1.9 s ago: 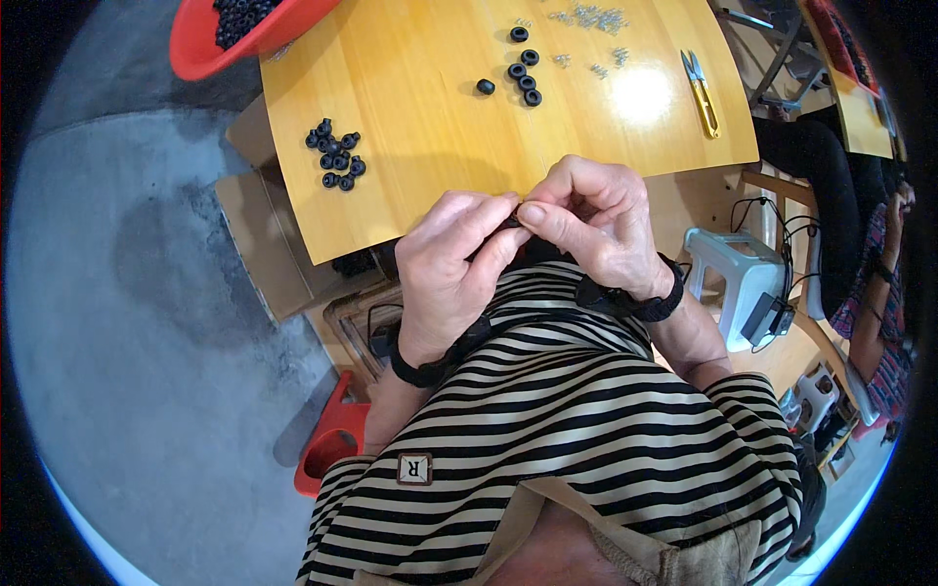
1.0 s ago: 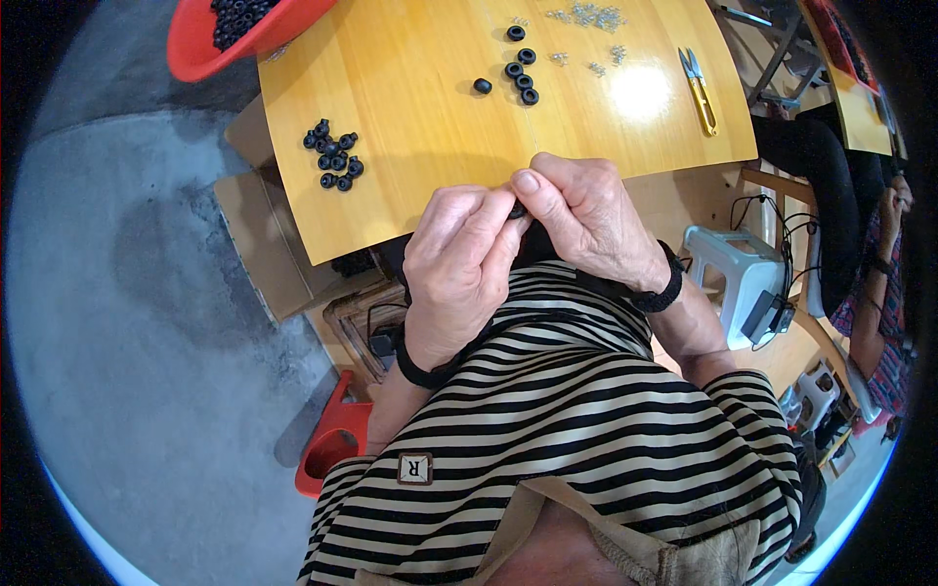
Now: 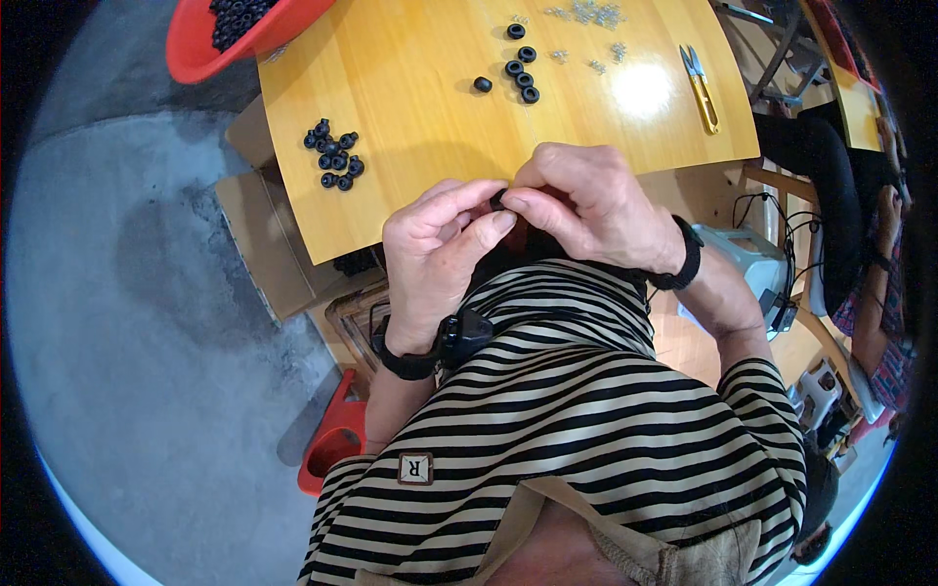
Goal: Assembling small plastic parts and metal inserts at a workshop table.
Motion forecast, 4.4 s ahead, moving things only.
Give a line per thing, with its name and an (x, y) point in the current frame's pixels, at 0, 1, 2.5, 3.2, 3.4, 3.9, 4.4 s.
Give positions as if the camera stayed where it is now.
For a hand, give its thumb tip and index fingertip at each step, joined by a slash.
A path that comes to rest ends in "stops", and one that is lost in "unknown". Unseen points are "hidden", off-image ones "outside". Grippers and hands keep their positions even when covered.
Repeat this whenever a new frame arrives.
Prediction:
round black plastic cord-lock body: (498, 201) (511, 210) (520, 211) stops
left hand: (507, 219)/(505, 189) (513, 228)/(506, 188) (522, 232)/(513, 192) (517, 222)/(514, 185) (516, 226)/(511, 189) stops
right hand: (508, 215)/(533, 204) (549, 209)/(548, 194) (553, 218)/(542, 198) (544, 213)/(536, 195) (543, 207)/(538, 192) (545, 213)/(541, 197) (552, 214)/(547, 200)

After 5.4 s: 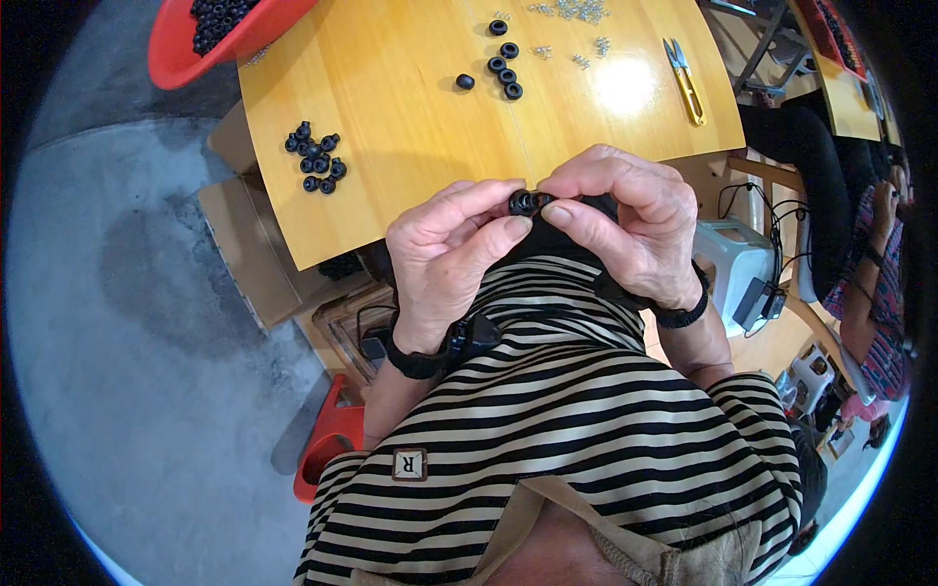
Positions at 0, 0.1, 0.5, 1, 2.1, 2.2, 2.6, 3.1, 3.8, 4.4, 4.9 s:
round black plastic cord-lock body: (522, 202) (521, 201) (516, 198) (519, 208) hidden hidden hidden hidden hidden hidden (485, 208)
left hand: (520, 225)/(515, 181) (520, 224)/(514, 180) (516, 217)/(512, 180) (517, 221)/(519, 189) (526, 235)/(531, 207) (524, 237)/(529, 213) (525, 240)/(528, 213) (510, 232)/(512, 202) (507, 236)/(505, 204) (487, 219)/(482, 192) (490, 221)/(477, 190)
right hand: (553, 213)/(551, 193) (552, 212)/(550, 192) (542, 211)/(543, 189) (538, 213)/(539, 200) (524, 226)/(528, 231) (526, 228)/(525, 233) (513, 237)/(493, 233) (499, 230)/(493, 227) (499, 226)/(488, 227) (492, 208)/(504, 206) (499, 203)/(514, 213)

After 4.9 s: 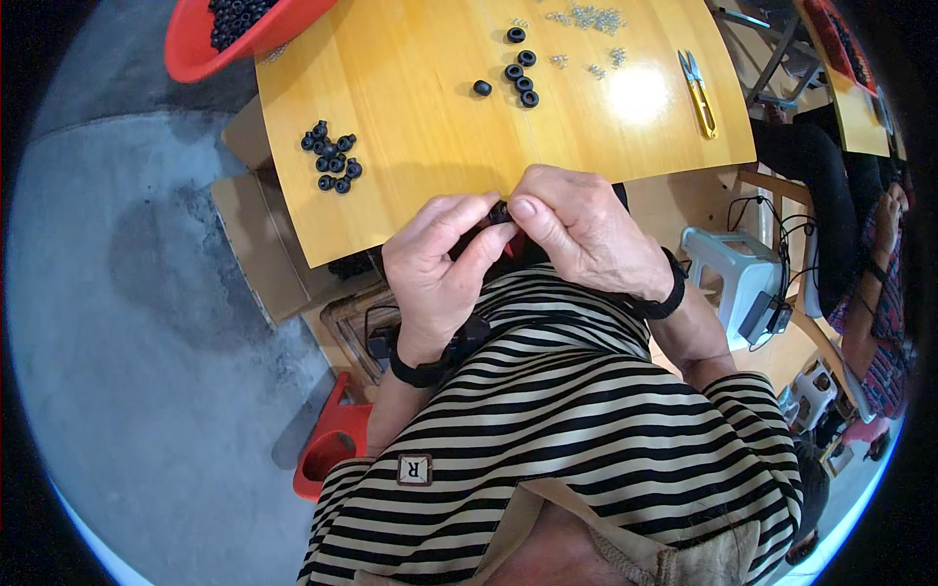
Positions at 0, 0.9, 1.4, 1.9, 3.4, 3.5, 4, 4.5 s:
round black plastic cord-lock body: (498, 214) (505, 214) (510, 214) (515, 217) (512, 212) (513, 213) (524, 217) (533, 233)
left hand: (503, 227)/(491, 196) (510, 237)/(500, 195) (515, 236)/(503, 196) (518, 234)/(511, 197) (515, 232)/(506, 196) (515, 232)/(506, 199) (521, 234)/(520, 197) (535, 246)/(539, 207)
right hand: (513, 209)/(527, 220) (538, 216)/(526, 192) (542, 219)/(532, 199) (542, 220)/(533, 201) (540, 217)/(533, 206) (539, 219)/(533, 206) (539, 233)/(536, 205) (536, 243)/(523, 232)

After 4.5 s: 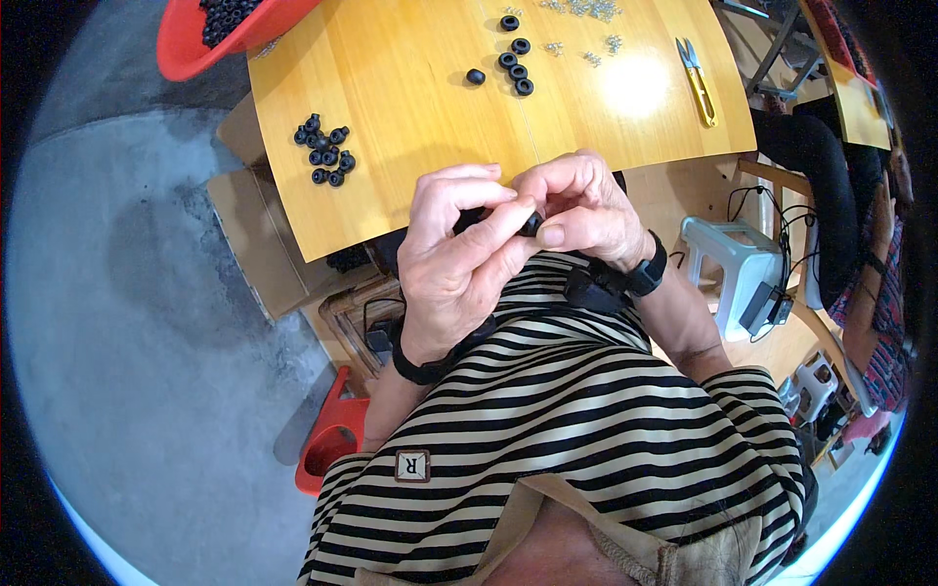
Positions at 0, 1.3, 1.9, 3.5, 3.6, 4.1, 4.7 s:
round black plastic cord-lock body: (529, 224) hidden hidden hidden hidden (494, 202) (462, 161)
left hand: (532, 238)/(534, 198) (526, 239)/(524, 205) (527, 257)/(532, 229) (515, 237)/(510, 205) (512, 234)/(507, 202) (491, 204)/(485, 179) (474, 168)/(463, 142)
right hand: (533, 234)/(519, 223) (509, 234)/(496, 233) (521, 254)/(504, 249) (499, 224)/(506, 229) (497, 223)/(506, 227) (503, 188)/(511, 194) (478, 143)/(486, 155)

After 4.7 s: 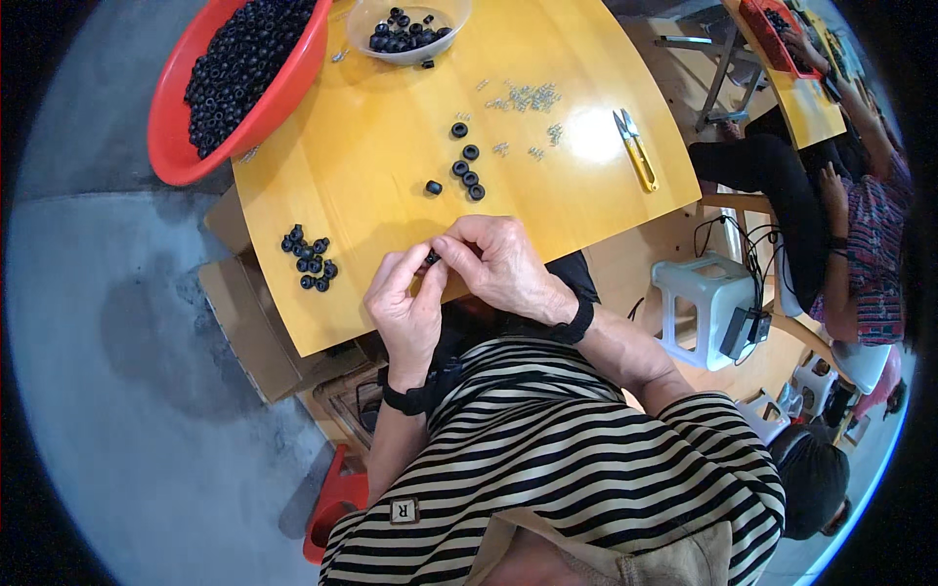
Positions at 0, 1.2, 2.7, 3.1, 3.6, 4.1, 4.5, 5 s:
round black plastic cord-lock body: (431, 258) (419, 211) (424, 227) (422, 226) (421, 226) (422, 228) (425, 224) (394, 218)
clear plastic bowl: (409, 23) (409, 23) (409, 23) (409, 23) (409, 23) (409, 23) (423, 15) (399, 67)
bunch of black plastic parts: (406, 35) (406, 35) (406, 35) (406, 35) (406, 35) (406, 35) (424, 37) (408, 83)
left hand: (442, 263)/(430, 241) (427, 220)/(415, 200) (427, 231)/(419, 217) (428, 231)/(419, 217) (426, 231)/(416, 217) (425, 232)/(416, 217) (430, 231)/(419, 214) (403, 223)/(393, 206)
right hand: (442, 243)/(451, 252) (463, 188)/(470, 166) (504, 96)/(489, 77) (495, 128)/(477, 115) (517, 153)/(507, 139) (476, 64)/(479, 60) (469, 13)/(472, 33) (465, 62)/(462, 51)

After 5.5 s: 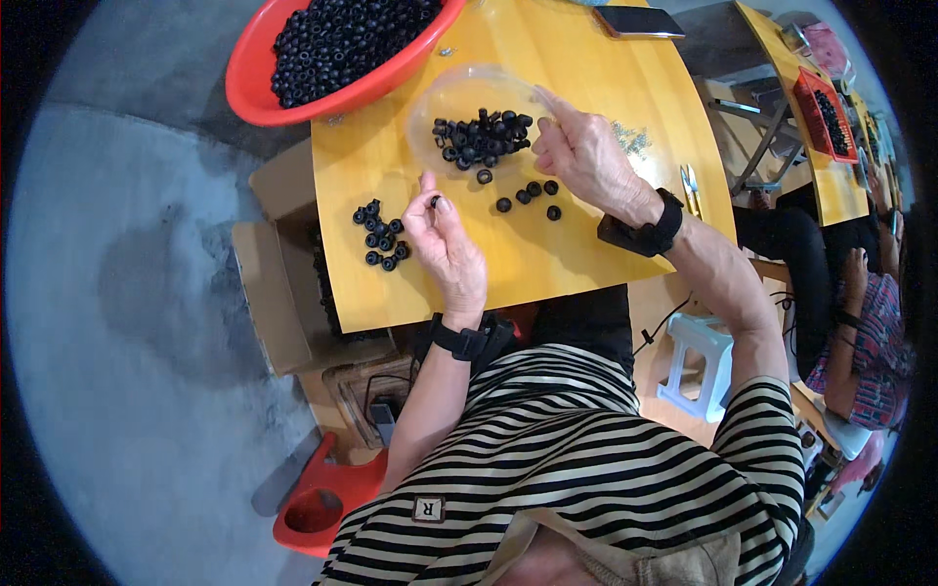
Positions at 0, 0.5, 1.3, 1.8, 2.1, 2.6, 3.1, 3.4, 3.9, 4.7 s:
clear plastic bowl: (478, 125) (477, 124) (497, 106) (508, 102) (508, 99) (510, 99) (511, 96) (522, 73) (538, 27) (542, 20)
bunch of black plastic parts: (482, 138) (479, 143) (497, 143) (501, 158) (501, 160) (507, 164) (507, 164) (507, 164) (507, 164) (498, 169)
round black plastic bead: hidden hidden (457, 259) (457, 259) (457, 259) (457, 259) (457, 259) (457, 259) (457, 259) (478, 250)
left hand: (441, 202)/(438, 190) (568, 253)/(566, 243) (556, 234)/(552, 223) stops
right hand: (544, 132)/(537, 102) (541, 130)/(535, 99) (563, 118)/(555, 82) (571, 115)/(566, 75) (572, 114)/(569, 71) (576, 115)/(570, 70) (574, 111)/(571, 65) (583, 95)/(579, 64) (585, 45)/(573, 61) (517, 199)/(540, 143)

